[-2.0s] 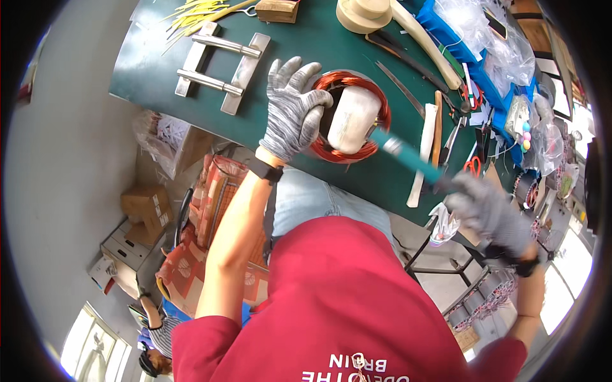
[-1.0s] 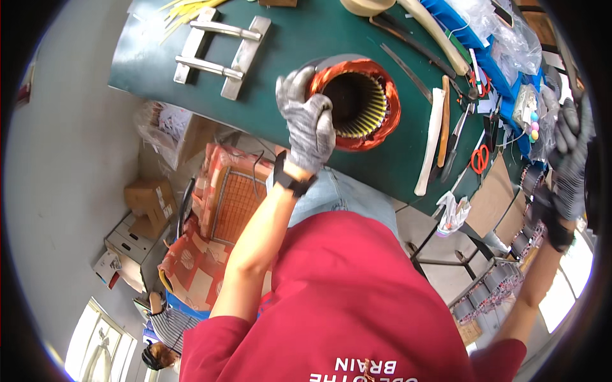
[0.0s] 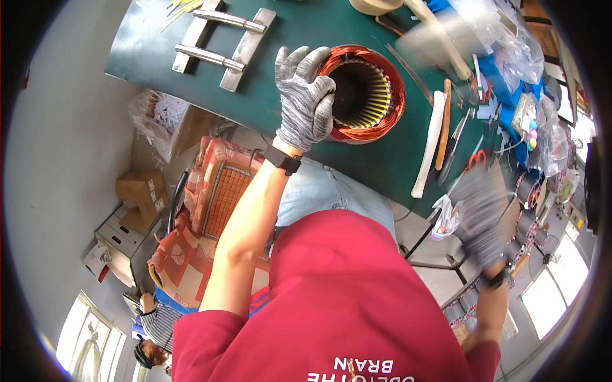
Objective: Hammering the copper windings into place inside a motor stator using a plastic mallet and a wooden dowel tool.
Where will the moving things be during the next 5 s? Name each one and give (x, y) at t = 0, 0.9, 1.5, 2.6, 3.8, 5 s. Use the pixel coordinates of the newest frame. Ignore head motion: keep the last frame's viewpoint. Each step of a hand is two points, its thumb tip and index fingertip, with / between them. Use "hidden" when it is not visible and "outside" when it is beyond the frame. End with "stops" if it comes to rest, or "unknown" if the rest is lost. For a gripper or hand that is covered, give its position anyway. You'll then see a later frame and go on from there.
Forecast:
motor stator with copper windings: (359, 95) (349, 96) (341, 102) (350, 99) (338, 94) (339, 93)
white-headed mallet with teal handle: (451, 72) (390, 130) (550, 105) (389, 139) (434, 168) (556, 197)
left hand: (326, 95)/(328, 89) (320, 98)/(321, 101) (315, 101)/(323, 94) (323, 98)/(324, 97) (325, 114)/(323, 107) (367, 142)/(360, 116)
right hand: (493, 182)/(498, 158) (488, 168)/(490, 138) (525, 162)/(531, 126) (481, 160)/(483, 140) (412, 190)/(418, 173) (497, 191)/(491, 163)

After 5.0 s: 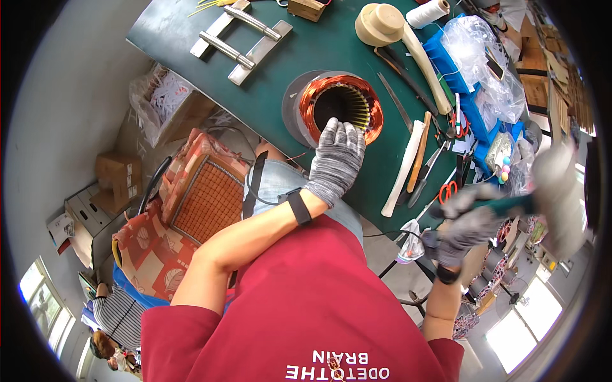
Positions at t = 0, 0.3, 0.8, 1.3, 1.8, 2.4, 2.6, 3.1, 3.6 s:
motor stator with copper windings: (337, 110) (335, 113) (333, 108) (324, 109) (319, 115) stops
white-headed mallet with teal handle: (526, 203) (447, 215) (510, 195) (409, 144) (381, 133) (376, 133) (376, 130) (369, 128) (372, 112)
beige stepped round forming plug: (379, 25) (379, 25) (379, 25) (379, 25) (379, 25) (381, 37) (349, 90) (335, 103) (333, 103)
white tapered plastic stick: (404, 168) (404, 168) (404, 168) (404, 168) (404, 168) (404, 168) (404, 168) (404, 168) (439, 147)
left hand: (354, 155)/(352, 130) (341, 156)/(344, 139) (344, 148)/(361, 128) (309, 144)/(339, 145) (372, 27)/(382, 0) (356, 54)/(385, 6) (330, 110)/(359, 55) (328, 124)/(345, 95) (323, 132)/(342, 116)
right hand: (470, 203)/(465, 181) (408, 207)/(412, 198) (474, 190)/(461, 184) (398, 165)/(400, 157) (372, 146)/(386, 141) (369, 142)/(382, 140) (368, 139)/(380, 138) (361, 150)/(373, 141) (387, 136)/(390, 125)

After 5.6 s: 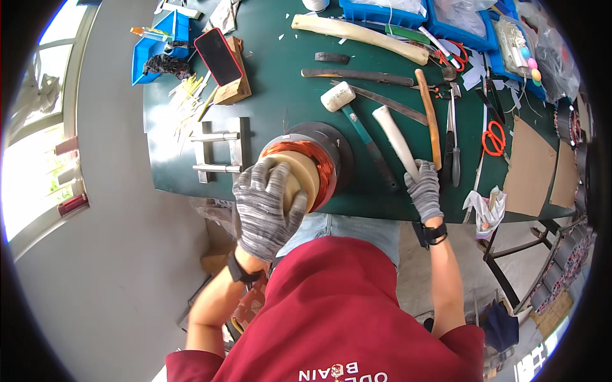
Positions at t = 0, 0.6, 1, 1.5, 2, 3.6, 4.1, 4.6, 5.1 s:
motor stator with copper windings: (316, 162) (305, 155) (314, 152) stops
white-headed mallet with teal handle: (357, 124) (357, 124) (357, 124) (358, 124) (360, 102) (328, 83) (369, 66) (324, 133) (322, 146)
beige stepped round forming plug: (290, 181) (295, 188) (292, 196) (299, 201) stops
white tapered plastic stick: (398, 145) (409, 81) (338, 55) (229, 88) (232, 151) hidden hidden hidden (191, 205)
left hand: (293, 191)/(283, 165) (309, 210)/(305, 187) (282, 198)/(280, 159) (288, 108)/(287, 101) (301, 145)/(278, 153) unknown
right hand: (407, 174)/(416, 159) (379, 125)/(381, 106) (307, 123)/(309, 95) (364, 148)/(374, 123) (405, 120)/(402, 115) (359, 106)/(370, 98) (397, 124)/(401, 110) (357, 148)/(368, 147) (343, 181)/(352, 168)

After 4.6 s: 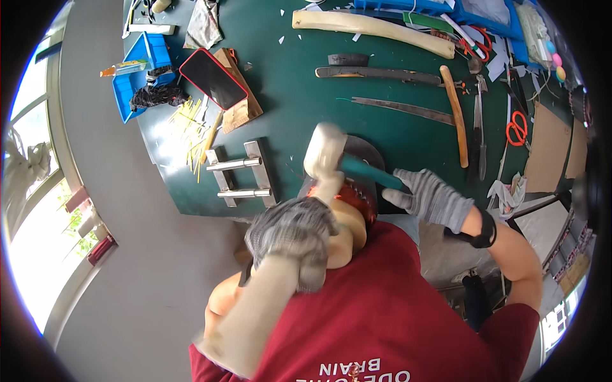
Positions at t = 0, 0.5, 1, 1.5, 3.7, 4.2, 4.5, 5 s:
motor stator with copper windings: (352, 183) (352, 183) (335, 186) (346, 179) stops
white-headed mallet with teal handle: (359, 168) (360, 169) (348, 112) (371, 106) (393, 134) (436, 43) (382, 111) (390, 160)
white tapered plastic stick: hidden (244, 271) (285, 235) (215, 218) (300, 280) (281, 265) (266, 263) (270, 191)
right hand: (394, 177)/(402, 168) (380, 206)/(386, 186) (360, 152)/(362, 149) (384, 148)/(383, 140) (417, 175)/(421, 154) (436, 124)/(427, 103) (412, 145)/(410, 125) (392, 197)/(393, 186)

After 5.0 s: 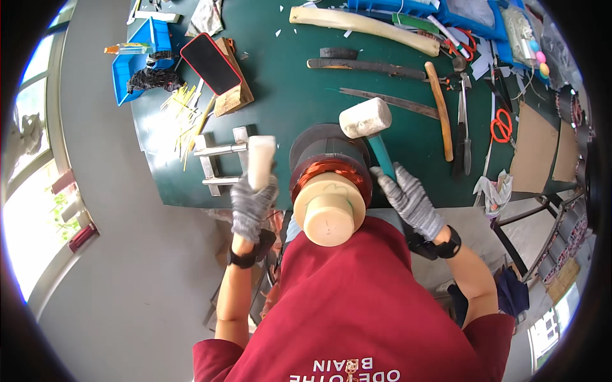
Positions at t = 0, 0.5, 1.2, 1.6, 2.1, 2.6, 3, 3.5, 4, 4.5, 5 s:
white-headed mallet with teal handle: (379, 149) (365, 106) (331, 37) (383, 125) (403, 29) (365, 118) (426, 117) (405, 120) (405, 117) (390, 111) (389, 59)
white tapered plastic stick: (259, 170) (238, 208) (240, 251) (208, 217) (258, 198) (265, 214) (312, 202) (259, 131) (298, 185) (357, 228) (373, 201)
left hand: (273, 178)/(273, 173) (260, 206)/(259, 212) (260, 238)/(272, 240) (244, 190)/(258, 206) (326, 168)/(310, 193) (315, 198)/(306, 204) (385, 203)/(344, 206) (292, 119)/(289, 144) (380, 175)/(351, 175) (387, 213)/(387, 196) (429, 195)/(408, 191)
right hand: (380, 181)/(381, 172) (368, 138)/(363, 139) (353, 96)/(351, 82) (397, 155)/(391, 147) (433, 74)/(420, 65) (398, 126)/(392, 115) (416, 146)/(415, 147) (409, 137)/(417, 135) (407, 136)/(410, 143) (398, 130)/(403, 132) (418, 97)/(418, 80)

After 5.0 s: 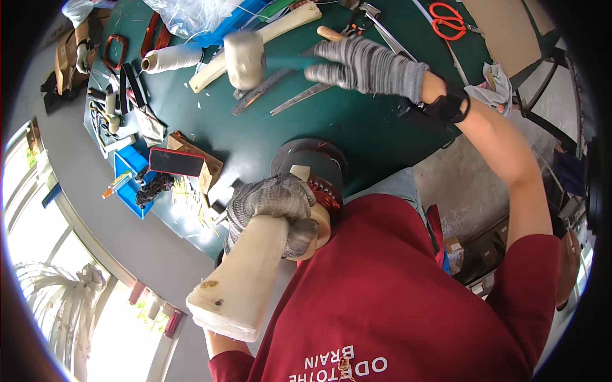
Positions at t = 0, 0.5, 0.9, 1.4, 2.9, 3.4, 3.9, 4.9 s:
motor stator with copper windings: (318, 178) (318, 178) (318, 178) (305, 179) (300, 175) (308, 173) stops
white-headed mallet with teal handle: (282, 61) (327, 101) (303, 49) (317, 57) stops
beige stepped round forming plug: (316, 232) (316, 232) (316, 232) (305, 215) (299, 218) (299, 214) stops
white tapered plastic stick: (258, 248) (220, 250) (192, 251) (290, 172) (304, 151) (286, 133) (309, 94) (298, 165)
left hand: (328, 206)/(309, 210) (256, 240)/(257, 234) (168, 263)/(196, 256) (336, 229)/(324, 217) (314, 214)/(292, 210) (323, 224)/(310, 212) (313, 215)/(292, 208) (319, 227)/(285, 206)
right hand: (320, 79)/(312, 61) (347, 140)/(349, 113) (305, 113)/(298, 83) (326, 150)/(327, 135) (349, 169)/(351, 151) (347, 159)/(337, 145) (354, 134)/(353, 139) (358, 185)/(351, 173)

